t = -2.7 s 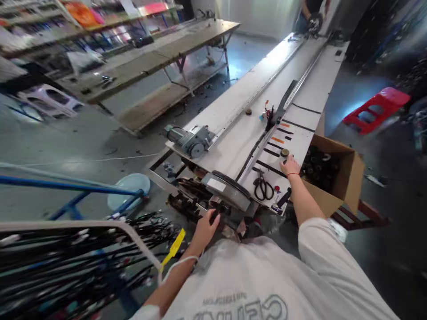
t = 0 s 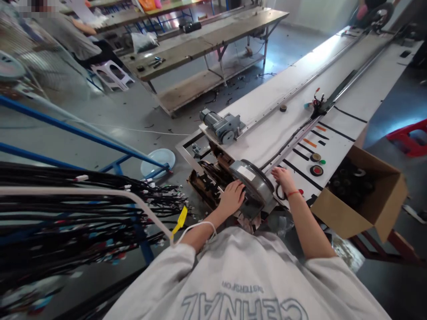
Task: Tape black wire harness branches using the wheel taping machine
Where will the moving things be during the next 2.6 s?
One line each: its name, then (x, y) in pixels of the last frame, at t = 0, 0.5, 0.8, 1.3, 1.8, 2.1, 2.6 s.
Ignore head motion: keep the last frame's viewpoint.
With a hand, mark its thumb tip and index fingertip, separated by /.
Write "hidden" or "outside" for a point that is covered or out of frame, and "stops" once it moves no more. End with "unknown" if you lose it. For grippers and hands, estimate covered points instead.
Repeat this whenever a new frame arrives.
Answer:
black wire harness: (275, 157) (282, 149) (282, 147) (246, 194) (231, 204) (232, 206) (234, 200)
left hand: (242, 193)/(244, 188) (260, 167)/(259, 177) (268, 170)/(263, 177) (235, 209)/(235, 211) (225, 218)/(224, 222) (231, 214)/(229, 218) (235, 206)/(233, 207)
right hand: (275, 166)/(274, 169) (278, 147)/(276, 160) (275, 145)/(273, 156) (301, 189)/(317, 196) stops

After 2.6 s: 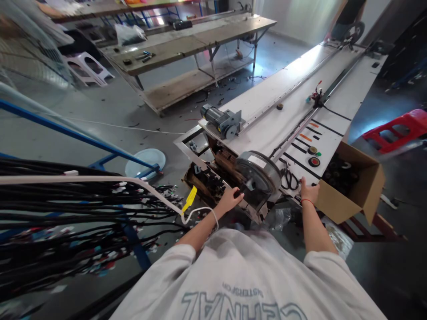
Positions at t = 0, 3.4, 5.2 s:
black wire harness: (240, 192) (233, 207) (239, 197)
left hand: (243, 196)/(241, 198) (209, 212)/(209, 209) (241, 207)/(239, 204)

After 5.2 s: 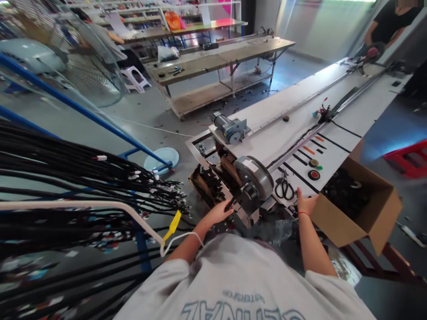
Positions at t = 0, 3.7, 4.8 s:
black wire harness: (234, 200) (231, 193) (235, 186)
left hand: (233, 209)/(233, 207) (233, 196)/(232, 196) (233, 185)/(229, 179)

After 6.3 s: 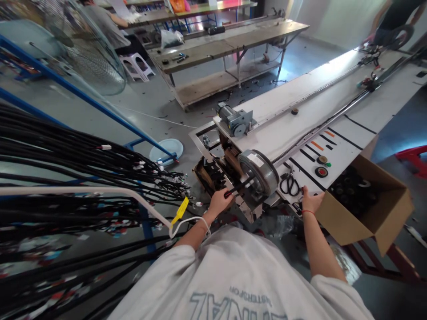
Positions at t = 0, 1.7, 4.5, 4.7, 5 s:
black wire harness: (234, 189) (230, 195) (241, 179) (244, 179) (246, 182)
left hand: (232, 194)/(231, 197) (227, 196)/(229, 207) (246, 182)/(240, 189) (245, 181)/(239, 190) (246, 186)/(239, 193)
right hand: (304, 187)/(323, 191) (303, 186)/(323, 191) (274, 169)/(268, 169) unknown

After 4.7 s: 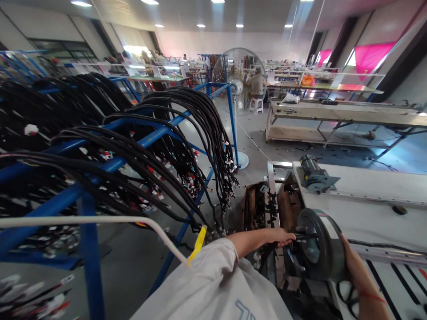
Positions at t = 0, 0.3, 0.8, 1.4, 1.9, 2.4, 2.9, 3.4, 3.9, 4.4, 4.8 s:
black wire harness: (299, 236) (298, 240) (292, 238) (291, 239) (295, 240) (301, 238) (291, 241) (289, 239) (290, 239) (290, 238) (296, 239)
black scissors: (348, 293) (348, 293) (348, 293) (348, 293) (348, 293) (356, 285) (304, 297) (300, 264) (296, 257) (314, 283) outside
left hand: (298, 238)/(288, 242) (296, 244)/(285, 245) (294, 243)/(287, 246) (295, 238)/(288, 246) (296, 238)/(286, 246) (300, 234)/(283, 240) (295, 235)/(287, 248) (292, 235)/(285, 247) (289, 237)/(284, 245) (289, 237)/(290, 242) (295, 244)/(294, 237)

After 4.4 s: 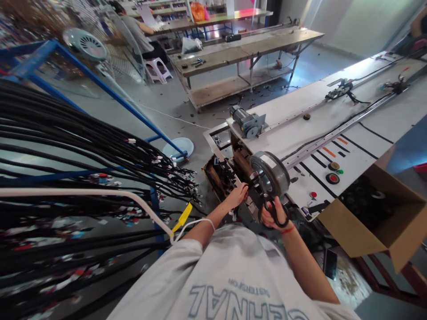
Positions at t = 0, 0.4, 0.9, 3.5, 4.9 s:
black wire harness: (249, 186) (254, 183) (248, 191) (260, 182) hidden
black scissors: (270, 208) (305, 200) (297, 182) (297, 182) (299, 186)
left hand: (248, 186)/(251, 189) (254, 187)/(252, 183) (250, 189)/(250, 197) (264, 184)/(258, 186) unknown
right hand: (276, 196)/(270, 216) (299, 198)/(301, 208) (306, 188)/(315, 186) (288, 172)/(282, 177) (300, 189)/(301, 191)

